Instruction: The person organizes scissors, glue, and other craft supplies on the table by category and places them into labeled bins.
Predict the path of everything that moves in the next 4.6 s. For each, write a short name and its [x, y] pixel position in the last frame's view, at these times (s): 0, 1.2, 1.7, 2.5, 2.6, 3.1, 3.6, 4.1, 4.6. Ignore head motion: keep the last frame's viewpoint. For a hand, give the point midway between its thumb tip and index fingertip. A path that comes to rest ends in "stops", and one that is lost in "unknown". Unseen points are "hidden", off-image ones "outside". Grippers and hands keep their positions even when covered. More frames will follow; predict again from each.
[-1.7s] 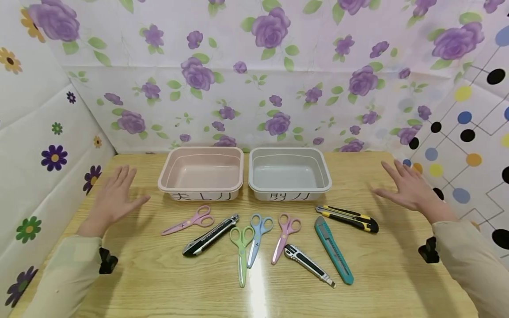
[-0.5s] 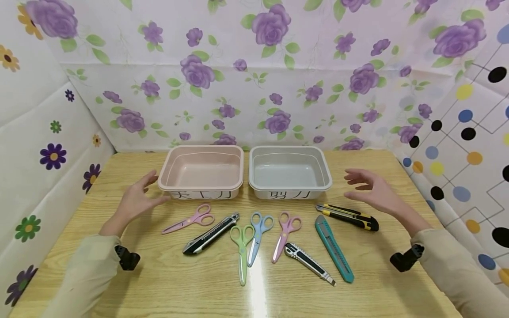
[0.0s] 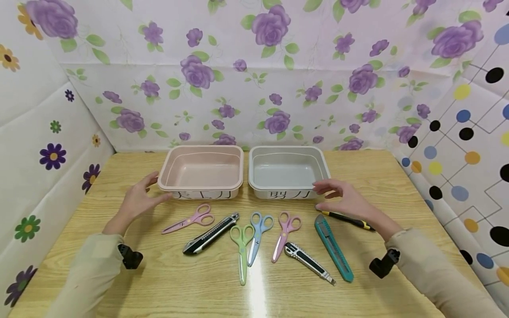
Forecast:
pink scissors: [284, 233] [284, 233] [284, 234] [280, 230] [281, 229] [283, 229] [284, 227] [285, 219] [277, 193]
right hand: [311, 194] [291, 216] [290, 222] [290, 225] [289, 225] [293, 224] [294, 222] [298, 213] [291, 191]

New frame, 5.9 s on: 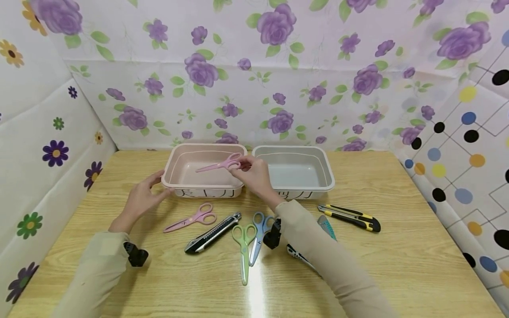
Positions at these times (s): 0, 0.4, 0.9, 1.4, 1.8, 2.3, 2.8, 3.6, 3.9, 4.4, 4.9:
pink scissors: [222, 164] [216, 169] [216, 172] [217, 174] [226, 183] stops
right hand: [231, 165] [225, 169] [223, 172] [218, 173] [224, 168] [233, 169] [251, 177] [272, 211] [271, 214] [270, 217] [267, 221]

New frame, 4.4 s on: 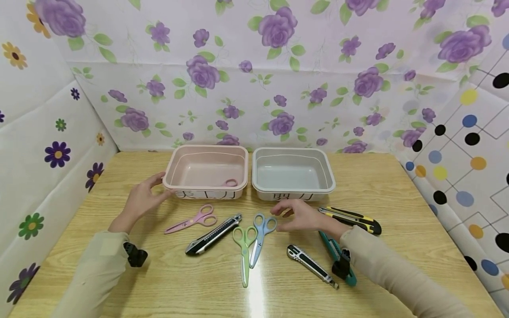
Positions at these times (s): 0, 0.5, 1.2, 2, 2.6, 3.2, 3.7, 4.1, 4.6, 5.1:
blue scissors: [261, 237] [261, 237] [260, 237] [263, 237] [268, 235] [274, 222] [271, 203] [263, 194] [252, 180] [245, 163]
right hand: [271, 219] [268, 223] [266, 224] [270, 227] [275, 224] [278, 212] [279, 197] [272, 186] [259, 172] [250, 156]

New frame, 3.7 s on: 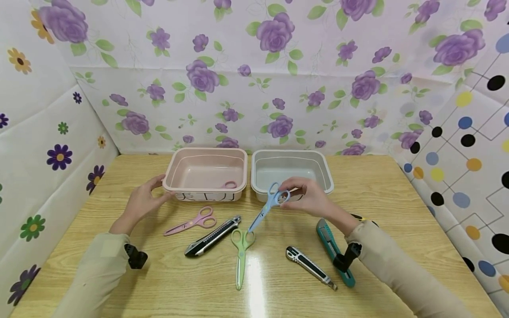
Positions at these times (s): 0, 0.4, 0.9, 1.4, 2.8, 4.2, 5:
blue scissors: [269, 204] [261, 195] [250, 181] [243, 165] [226, 166] [217, 179] [217, 179]
right hand: [277, 198] [270, 188] [257, 174] [249, 158] [230, 159] [233, 159] [244, 191]

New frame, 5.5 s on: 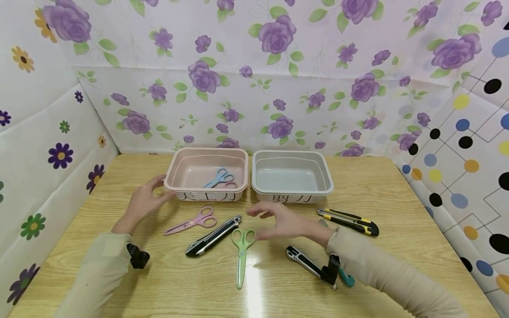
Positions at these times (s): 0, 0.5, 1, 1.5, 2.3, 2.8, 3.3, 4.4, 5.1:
green scissors: [242, 254] [242, 254] [242, 254] [242, 257] [244, 259] [246, 256] [247, 252] [245, 230] [245, 212]
right hand: [248, 222] [243, 233] [240, 238] [243, 240] [248, 244] [252, 246] [253, 241] [252, 221] [253, 205]

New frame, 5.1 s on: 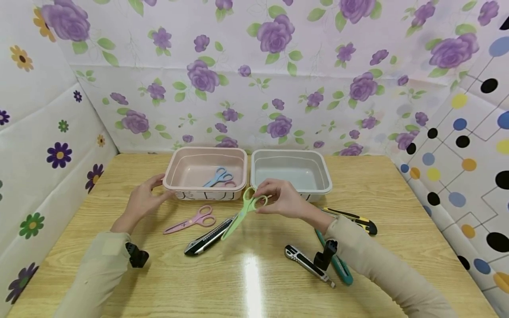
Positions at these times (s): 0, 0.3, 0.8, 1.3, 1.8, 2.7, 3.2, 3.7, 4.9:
green scissors: [243, 211] [240, 198] [231, 179] [223, 159] [222, 156] [209, 160] [211, 179] stops
right hand: [251, 204] [248, 192] [239, 173] [232, 154] [229, 151] [214, 155] [217, 155] [220, 160] [212, 208]

